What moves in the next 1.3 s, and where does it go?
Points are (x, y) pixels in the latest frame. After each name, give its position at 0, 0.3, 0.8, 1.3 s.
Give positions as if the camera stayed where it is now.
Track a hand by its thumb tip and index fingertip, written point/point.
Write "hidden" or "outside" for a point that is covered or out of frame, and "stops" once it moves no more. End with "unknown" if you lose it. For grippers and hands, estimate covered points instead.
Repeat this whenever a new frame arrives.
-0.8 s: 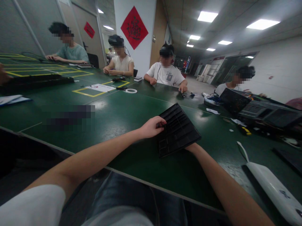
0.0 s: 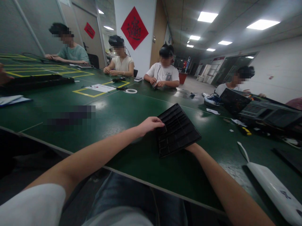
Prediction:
black plastic compartment tray: (177, 130) (177, 130) (128, 106) (133, 111)
small black device: hidden hidden (205, 128) (198, 130)
left hand: (163, 125)/(162, 125) (167, 134)/(164, 128) (132, 108)/(123, 110) (134, 113)/(128, 114)

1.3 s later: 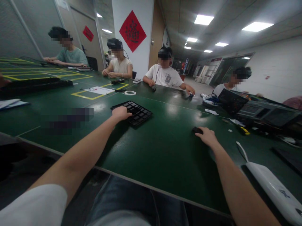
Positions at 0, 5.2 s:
black plastic compartment tray: (133, 113) (176, 131)
left hand: (134, 115)/(127, 116) (168, 135)/(165, 129)

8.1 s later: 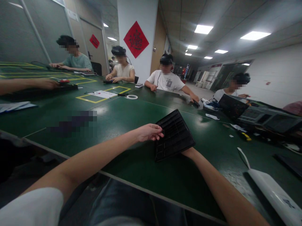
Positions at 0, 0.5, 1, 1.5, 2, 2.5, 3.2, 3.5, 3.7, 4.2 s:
black plastic compartment tray: (173, 135) (173, 135) (173, 135) (174, 135) (173, 135) (174, 135) (174, 135) (174, 135) (175, 135) (143, 122)
left hand: (163, 132)/(162, 132) (164, 134)/(163, 133) (164, 132)/(160, 134) (164, 131)/(159, 135) (162, 134)/(163, 134) (163, 134)/(164, 132) (164, 134)/(162, 130) (165, 139)/(163, 128) (167, 137)/(163, 128) (143, 123)/(134, 119)

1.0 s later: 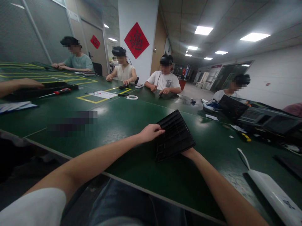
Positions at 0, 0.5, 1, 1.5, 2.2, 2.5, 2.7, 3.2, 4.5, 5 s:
black plastic compartment tray: (174, 135) (174, 135) (174, 135) (174, 135) (174, 136) (174, 135) (175, 136) (143, 122) (173, 137) (172, 136)
left hand: (164, 132)/(160, 134) (164, 132)/(160, 135) (162, 134)/(163, 134) (163, 134)/(164, 132) (164, 135)/(163, 130) (165, 139)/(164, 128) (167, 138)/(164, 129) (143, 123)/(134, 120) (165, 141)/(163, 130) (153, 126)/(155, 124)

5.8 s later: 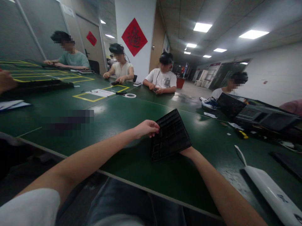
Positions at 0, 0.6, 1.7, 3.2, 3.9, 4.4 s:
black plastic compartment tray: (170, 134) (171, 134) (171, 134) (171, 134) (132, 110) (131, 113)
left hand: (160, 131)/(159, 130) (161, 131)/(158, 134) (161, 133)/(160, 134) (162, 138)/(162, 131) (133, 112)/(126, 114) (134, 115)/(128, 117)
right hand: (169, 138)/(163, 130) (169, 139)/(164, 132) (170, 140)/(165, 134) (169, 140)/(165, 128) (205, 135)/(206, 132) (202, 135)/(205, 132)

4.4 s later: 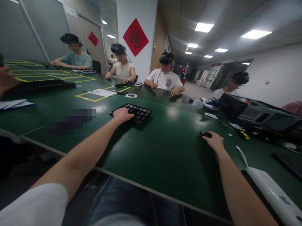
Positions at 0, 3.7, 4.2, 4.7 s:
black plastic compartment tray: (132, 113) (178, 131) (178, 131) (165, 122)
small black device: (206, 134) hidden hidden (186, 132)
left hand: (135, 115)/(129, 117) (158, 123)/(160, 123) (170, 134)/(166, 130) (158, 124)/(154, 122)

